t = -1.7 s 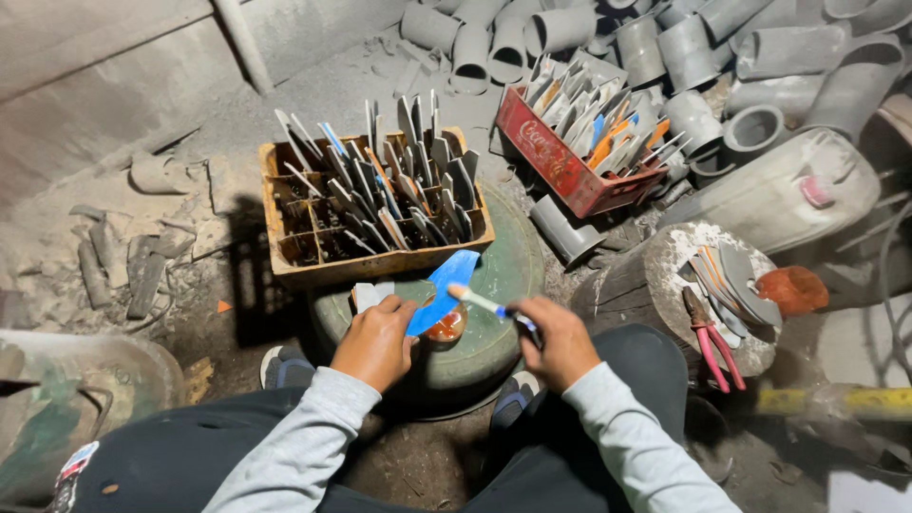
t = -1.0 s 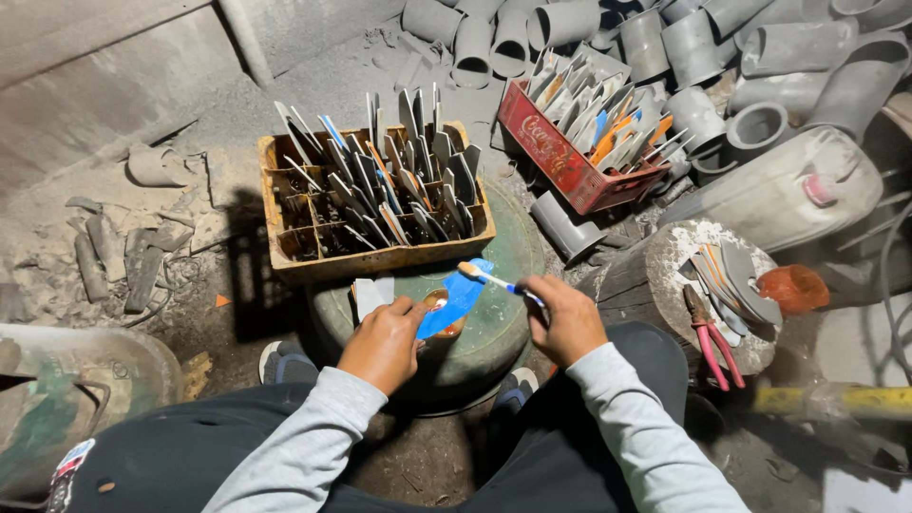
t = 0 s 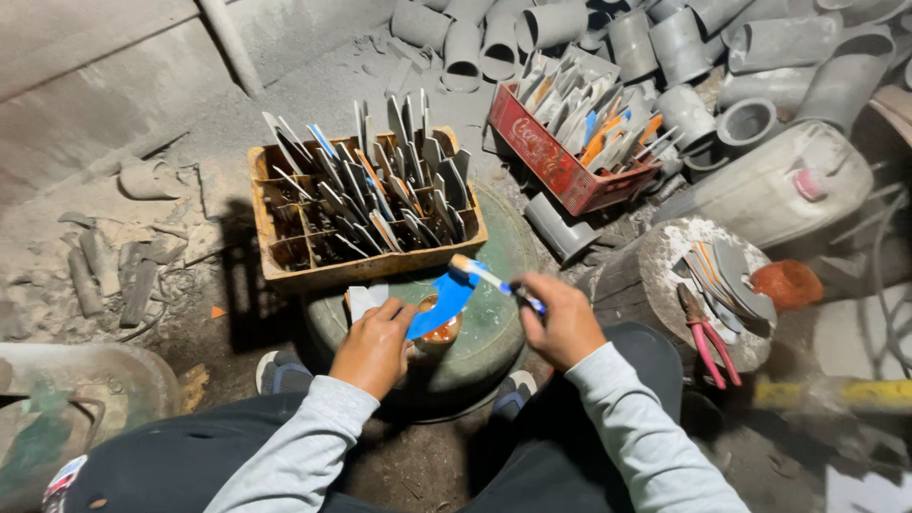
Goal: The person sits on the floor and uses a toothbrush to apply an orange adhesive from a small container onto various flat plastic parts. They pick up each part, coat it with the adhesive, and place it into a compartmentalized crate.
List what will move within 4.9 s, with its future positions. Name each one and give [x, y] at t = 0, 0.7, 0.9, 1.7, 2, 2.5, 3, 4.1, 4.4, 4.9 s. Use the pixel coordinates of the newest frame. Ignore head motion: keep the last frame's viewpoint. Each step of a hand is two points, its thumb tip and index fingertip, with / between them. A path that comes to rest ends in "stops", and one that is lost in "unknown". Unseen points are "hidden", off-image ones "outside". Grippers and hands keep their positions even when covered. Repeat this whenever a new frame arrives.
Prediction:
blue and white toothbrush: [502, 285] [441, 208] [412, 171] [280, 124] [289, 148] [368, 184] [465, 324] [489, 347] [491, 356] [475, 318]
blue curved flat plastic piece: [447, 301] [418, 266] [397, 243] [289, 153] [296, 172] [303, 187] stops
white curved flat plastic piece: [363, 302] [363, 302] [363, 302] [363, 302] [363, 302] [363, 302] [364, 319] [372, 312] [379, 312] [410, 314]
left hand: [407, 344]/[416, 310] [410, 342]/[408, 298] [403, 329]/[380, 267] [381, 314]/[351, 268] [386, 323]/[358, 270] [371, 335]/[358, 318] [366, 345]/[344, 343] [343, 308]/[365, 312] [353, 308]/[372, 316] [381, 315]/[401, 319]
right hand: [536, 300]/[530, 279] [431, 252]/[421, 239] [402, 223]/[399, 208] [305, 157]/[293, 136] [319, 170]/[298, 141] [387, 213]/[387, 192] [481, 337]/[475, 317] [500, 361]/[503, 341] [502, 357]/[498, 345] [493, 335]/[490, 319]

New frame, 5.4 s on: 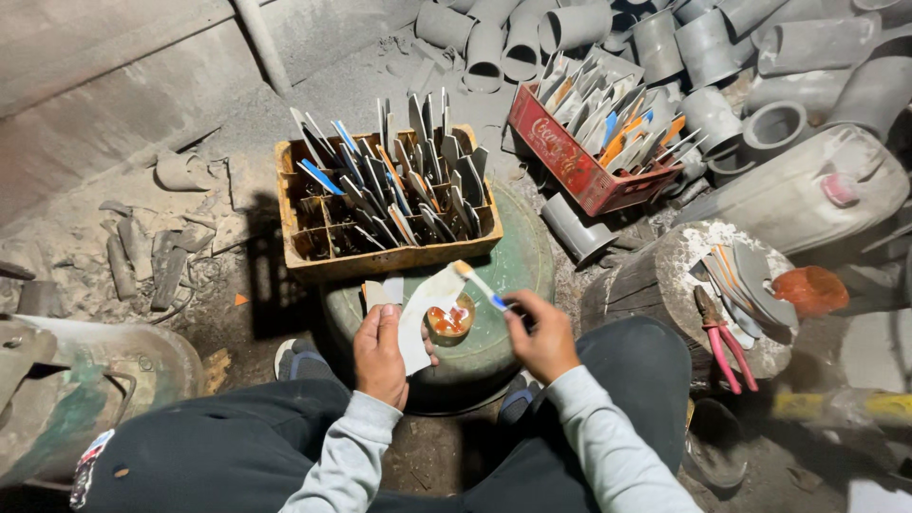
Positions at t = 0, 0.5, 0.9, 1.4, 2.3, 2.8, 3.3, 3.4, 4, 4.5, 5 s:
blue and white toothbrush: [494, 298] [487, 313] [477, 304] [453, 321] [475, 321] [529, 292] [495, 286] [480, 310] [483, 334] [476, 332] [475, 322]
white curved flat plastic piece: [419, 306] [406, 295] [407, 300] [412, 304] [421, 294] [456, 323] [436, 327] [411, 317] [412, 310] [421, 313] [428, 312]
left hand: [388, 308]/[405, 314] [374, 302]/[393, 308] [375, 304]/[395, 310] [383, 309]/[402, 315] [399, 307]/[400, 290] [433, 340]/[384, 260] [389, 364]/[410, 318] [371, 356]/[388, 310] [374, 348]/[387, 304] [383, 351]/[399, 315] [388, 351]/[403, 313]
right hand: [507, 316]/[503, 300] [506, 325]/[501, 309] [487, 330]/[484, 313] [481, 335]/[475, 315] [476, 341]/[461, 344] [520, 321]/[515, 324] [500, 303]/[507, 302] [497, 317]/[497, 303] [497, 343]/[499, 326] [507, 347]/[502, 329] [495, 351]/[486, 328]

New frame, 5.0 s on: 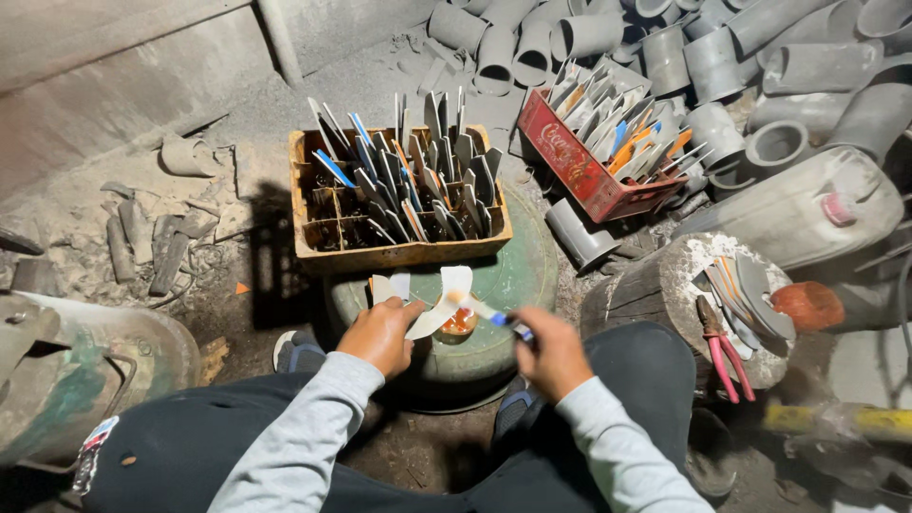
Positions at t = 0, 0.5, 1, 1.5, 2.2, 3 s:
blue and white toothbrush: [494, 316] [491, 312] [474, 315] [483, 313] [502, 333] [496, 302]
white curved flat plastic piece: [446, 305] [451, 315] [431, 299] [423, 295] [427, 295] [444, 315]
left hand: [405, 341]/[421, 304] [403, 345]/[426, 311] [384, 332]/[405, 297] [383, 333]/[402, 283] [391, 334]/[404, 295] [394, 349]/[421, 314]
right hand: [513, 346]/[506, 323] [533, 311]/[526, 292] [491, 321]/[480, 305] [499, 325]/[494, 313] [518, 342]/[515, 333] [518, 329]/[510, 307]

